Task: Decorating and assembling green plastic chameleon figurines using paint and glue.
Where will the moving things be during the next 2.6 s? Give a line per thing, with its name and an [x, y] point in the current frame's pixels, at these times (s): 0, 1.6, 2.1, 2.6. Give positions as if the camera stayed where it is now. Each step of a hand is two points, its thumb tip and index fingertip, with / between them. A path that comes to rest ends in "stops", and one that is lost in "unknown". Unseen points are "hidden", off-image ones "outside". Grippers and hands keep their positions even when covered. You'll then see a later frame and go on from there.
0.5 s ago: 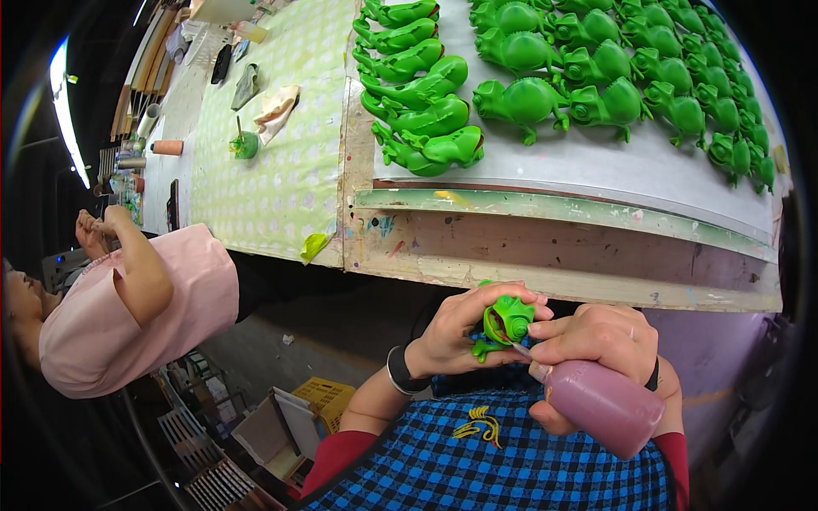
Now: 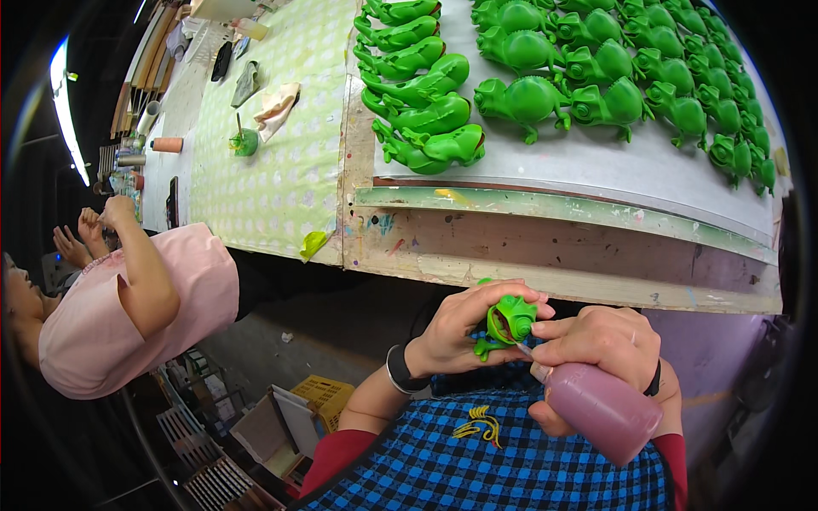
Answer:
pink paint squeeze bottle: [598, 409] [575, 404] [574, 406] [583, 409]
right hand: [525, 414]/[551, 357] [512, 409]/[528, 346] [513, 417]/[523, 350] [519, 423]/[527, 357]

